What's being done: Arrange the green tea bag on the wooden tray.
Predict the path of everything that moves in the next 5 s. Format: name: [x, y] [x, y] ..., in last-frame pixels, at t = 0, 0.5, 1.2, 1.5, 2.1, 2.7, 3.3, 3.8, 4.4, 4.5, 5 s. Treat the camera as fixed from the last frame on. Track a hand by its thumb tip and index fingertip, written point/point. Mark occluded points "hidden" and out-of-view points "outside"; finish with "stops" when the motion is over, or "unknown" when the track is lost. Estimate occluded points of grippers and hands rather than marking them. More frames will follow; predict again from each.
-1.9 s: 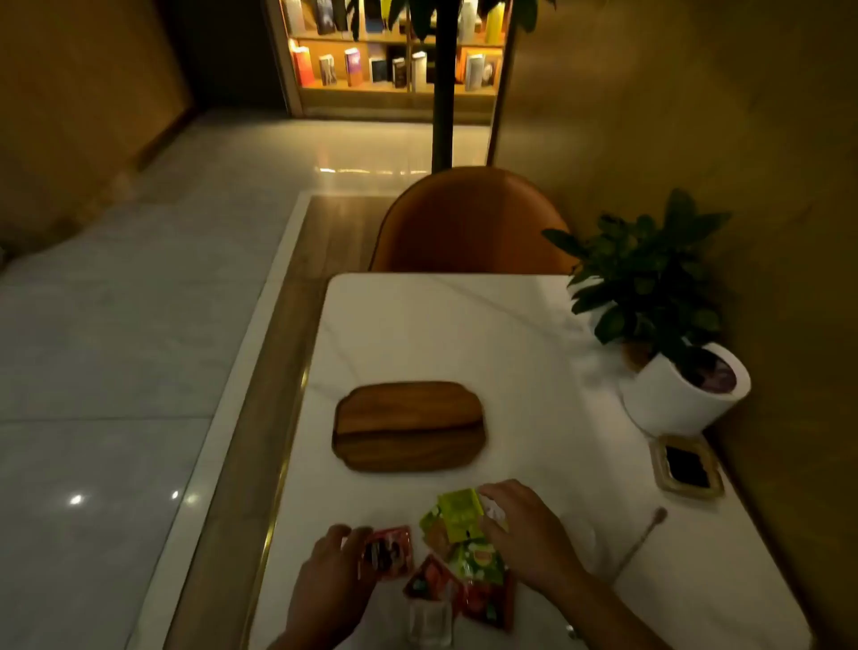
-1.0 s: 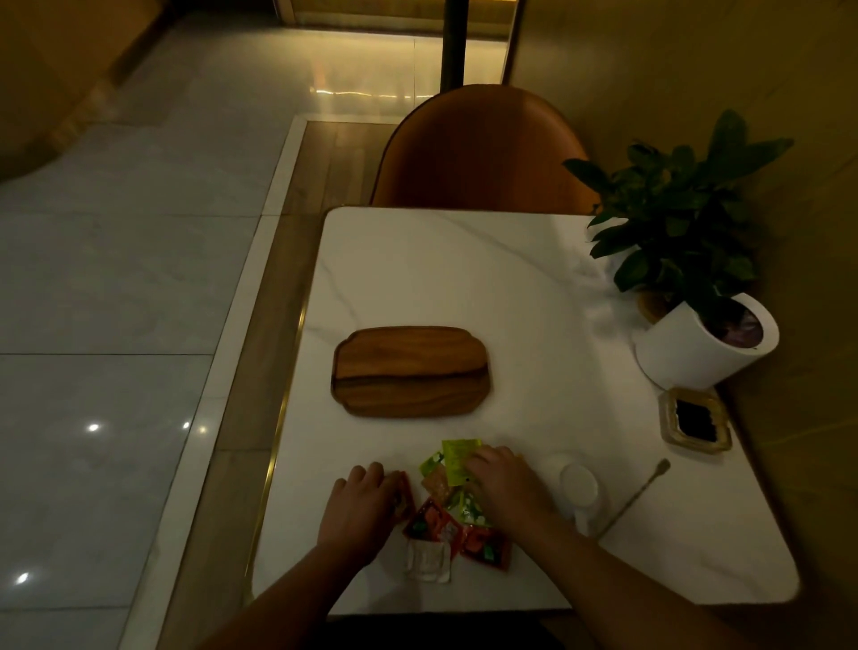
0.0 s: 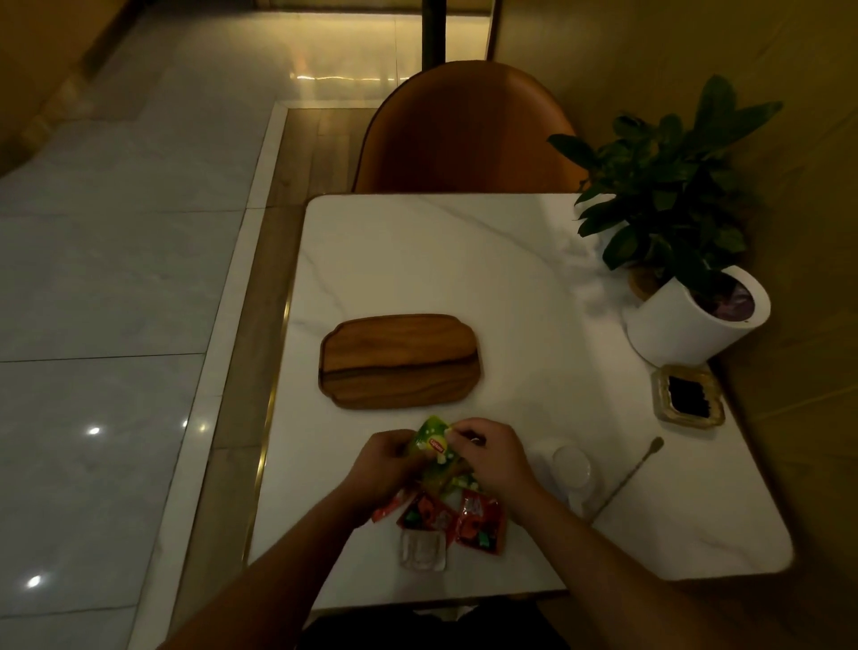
green tea bag: [432, 441] [386, 466] [400, 443] [397, 437] hidden hidden hidden hidden hidden hidden hidden
green tea bag: [460, 481] [466, 465] [432, 463] [433, 440] [421, 440] [350, 449] [349, 456] [351, 457] [373, 442] [377, 434] hidden
green tea bag: [421, 460] [421, 460] [421, 460] [421, 460] [421, 460] [421, 460] [421, 460] [434, 441] [379, 447] [372, 458] [375, 480]
brown sugar packet: [431, 470] [431, 470] [431, 470] [431, 470] [431, 470] [431, 470] [439, 433] [418, 440] stops
left hand: [429, 452]/[430, 453] [388, 473]/[386, 464] [410, 466]/[407, 449] [401, 458]/[410, 445] [410, 438]/[424, 434] [345, 459]/[352, 450] [344, 464]/[353, 453] [344, 468]/[352, 455] [371, 457]/[379, 441] [377, 458]/[390, 441] [385, 451]/[405, 450]
right hand: [452, 432]/[445, 436] [469, 477]/[476, 463] [457, 465]/[448, 436] [466, 441]/[460, 445] [445, 415]/[439, 411] [469, 457]/[461, 439] [441, 435]/[446, 426] [451, 453]/[450, 413] [420, 418]/[423, 411] [408, 424]/[408, 417] [398, 433]/[402, 421]

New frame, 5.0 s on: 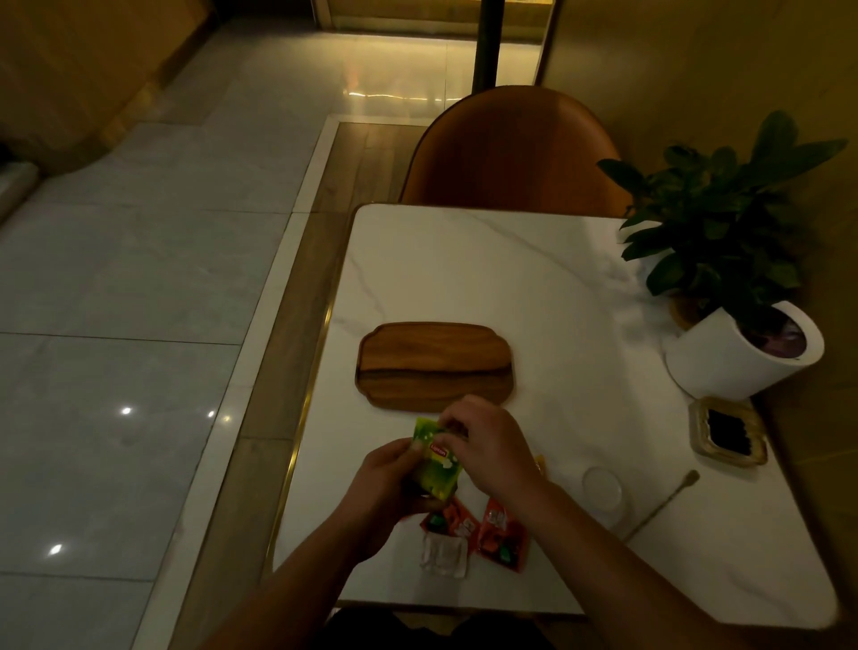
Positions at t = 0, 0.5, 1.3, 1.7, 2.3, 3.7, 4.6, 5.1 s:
green tea bag: [437, 460] [432, 439] [425, 430] [423, 428] [410, 426] [398, 341] stops
left hand: [420, 450]/[438, 451] [421, 440]/[436, 440] [416, 431]/[431, 429] [413, 433]/[427, 427] [395, 423]/[410, 423] [374, 415]/[351, 381] stops
right hand: [434, 433]/[438, 422] [454, 441]/[450, 462] [443, 452]/[434, 451] [442, 454]/[438, 449] [436, 445]/[429, 445] [420, 354]/[422, 352] [401, 369]/[400, 339] [402, 361]/[401, 337]

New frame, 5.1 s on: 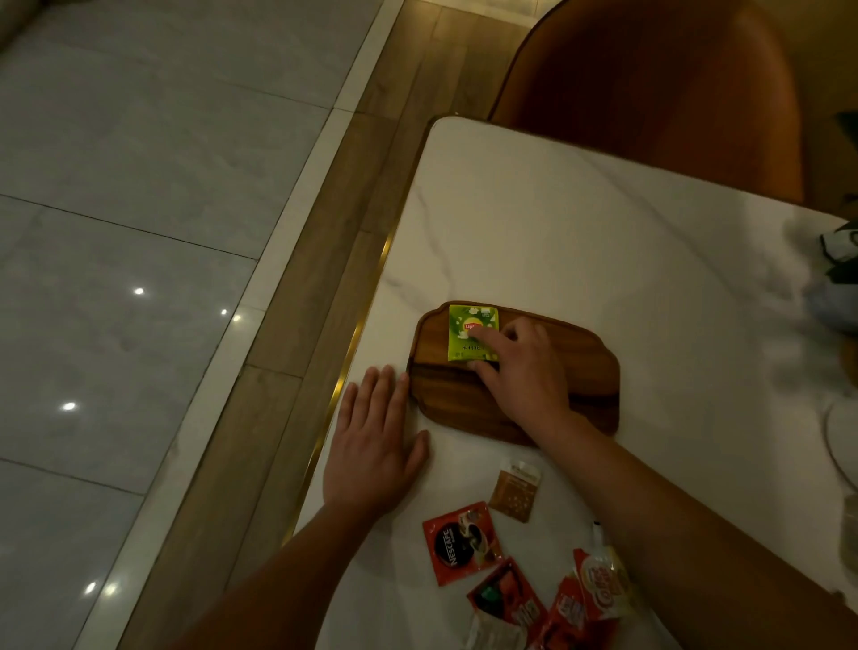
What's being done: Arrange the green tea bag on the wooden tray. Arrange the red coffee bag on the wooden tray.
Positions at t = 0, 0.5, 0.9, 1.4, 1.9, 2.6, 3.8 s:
green tea bag: [473, 332] [471, 331] [470, 329] [469, 330] [469, 331] [483, 348] [483, 348]
red coffee bag: [463, 543] [463, 543] [463, 543] [463, 543] [463, 543] [463, 543] [417, 543]
red coffee bag: [508, 596] [508, 596] [508, 596] [508, 596] [508, 596] [508, 596] [516, 575]
left hand: [425, 431]/[398, 373] [425, 430]/[399, 373] [425, 431]/[399, 374] [425, 431]/[400, 373] [424, 431]/[398, 374] [431, 508]/[425, 458] [409, 526]/[440, 530]
right hand: [472, 360]/[476, 325] [470, 358]/[473, 324] [469, 358]/[472, 323] [465, 359]/[470, 323] [466, 367]/[479, 323] [603, 531]/[601, 511] [519, 558]/[532, 548]

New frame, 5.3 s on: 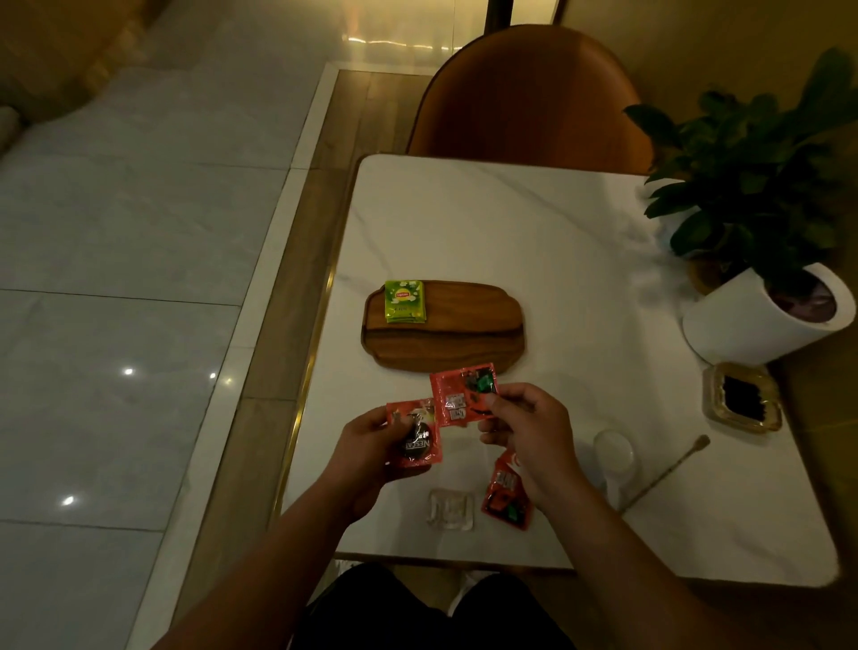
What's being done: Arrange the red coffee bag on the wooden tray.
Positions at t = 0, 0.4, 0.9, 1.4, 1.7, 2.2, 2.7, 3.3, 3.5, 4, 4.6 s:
red coffee bag: [414, 433] [408, 414] [429, 419] [420, 407] [422, 401] [437, 407] [439, 437] hidden hidden hidden hidden
red coffee bag: [464, 394] [461, 412] [453, 406] [443, 414] [451, 410] [487, 387] [471, 435] [457, 421] [454, 421] [454, 424] [436, 427]
red coffee bag: [508, 493] [508, 493] [508, 493] [508, 493] [508, 493] [508, 493] [508, 493] [508, 493] [508, 493] [508, 493] [505, 474]
left hand: [409, 419]/[416, 413] [417, 437]/[408, 408] [417, 427]/[425, 409] [428, 416]/[424, 394] [430, 414]/[426, 391] [416, 419]/[428, 396] [443, 425]/[447, 412] [439, 419]/[447, 403] [441, 416]/[447, 401] [433, 421]/[441, 406] [419, 429]/[426, 415]
right hand: [489, 398]/[489, 395] [481, 415]/[482, 415] [473, 417]/[468, 410] [473, 422]/[470, 408] [485, 411]/[480, 410] [513, 397]/[510, 386] [472, 397]/[459, 381] [489, 407]/[486, 402] [485, 409]/[483, 403] [501, 411]/[498, 406] [484, 485]/[494, 461]

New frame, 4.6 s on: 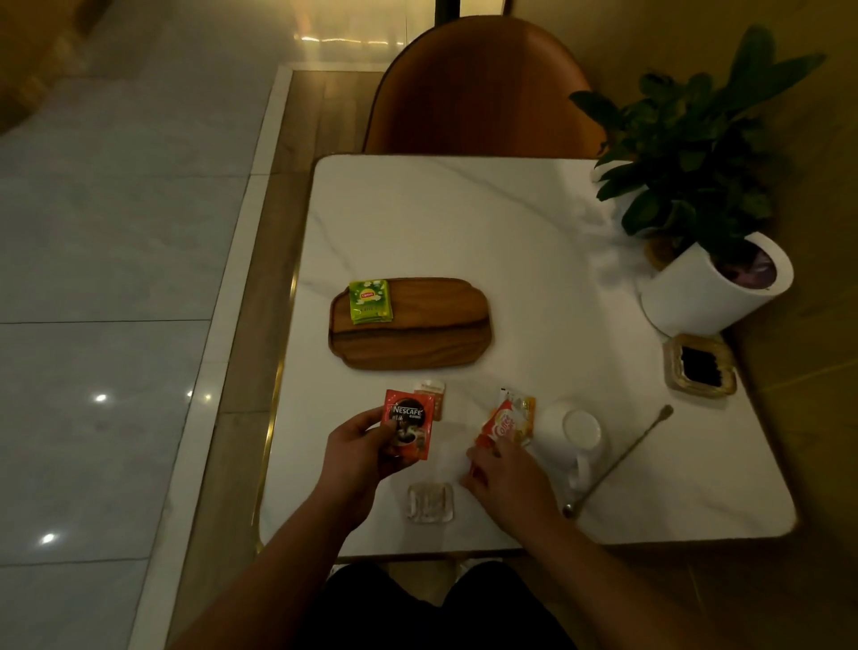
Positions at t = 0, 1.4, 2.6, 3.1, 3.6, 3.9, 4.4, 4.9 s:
red coffee bag: [408, 423] [431, 421] hidden hidden hidden hidden hidden hidden
red coffee bag: [481, 462] [469, 432] [442, 424] [432, 409] [426, 402] [425, 400] [416, 392] [418, 354]
left hand: [390, 427]/[396, 412] [420, 423]/[434, 410] [421, 421]/[430, 406] [412, 408]/[424, 397] [406, 400]/[422, 392] [403, 399]/[419, 391] [399, 395]/[410, 387] [358, 392]/[342, 369]
right hand: [461, 475]/[470, 451] [456, 409]/[457, 395] [455, 404]/[464, 401] [451, 409]/[456, 436] [446, 408]/[445, 428] [442, 406]/[439, 422] [436, 405]/[430, 408] [446, 373]/[442, 376]

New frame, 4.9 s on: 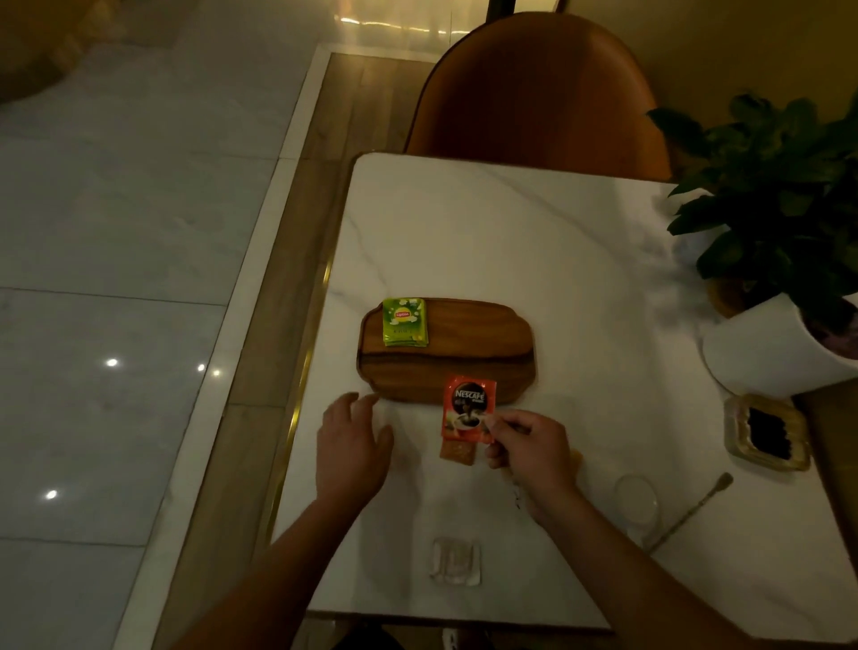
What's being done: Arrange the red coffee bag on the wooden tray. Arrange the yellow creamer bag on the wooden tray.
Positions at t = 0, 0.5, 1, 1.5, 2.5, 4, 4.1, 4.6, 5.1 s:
red coffee bag: [469, 409] [465, 339] [454, 319] stops
left hand: [386, 426]/[370, 397] [386, 415]/[353, 376] [387, 415]/[354, 378] [386, 416]/[355, 378] [385, 417]/[354, 380] [385, 417]/[354, 378] [384, 417]/[354, 379] [454, 479]/[450, 454] [459, 502]/[454, 482]
right hand: [488, 419]/[484, 423] [483, 342]/[480, 345] [473, 323]/[469, 328] [465, 324]/[464, 330] [464, 325]/[468, 330] [504, 368]/[502, 364] [525, 393]/[522, 388] [534, 497]/[545, 473] [548, 487]/[546, 474]

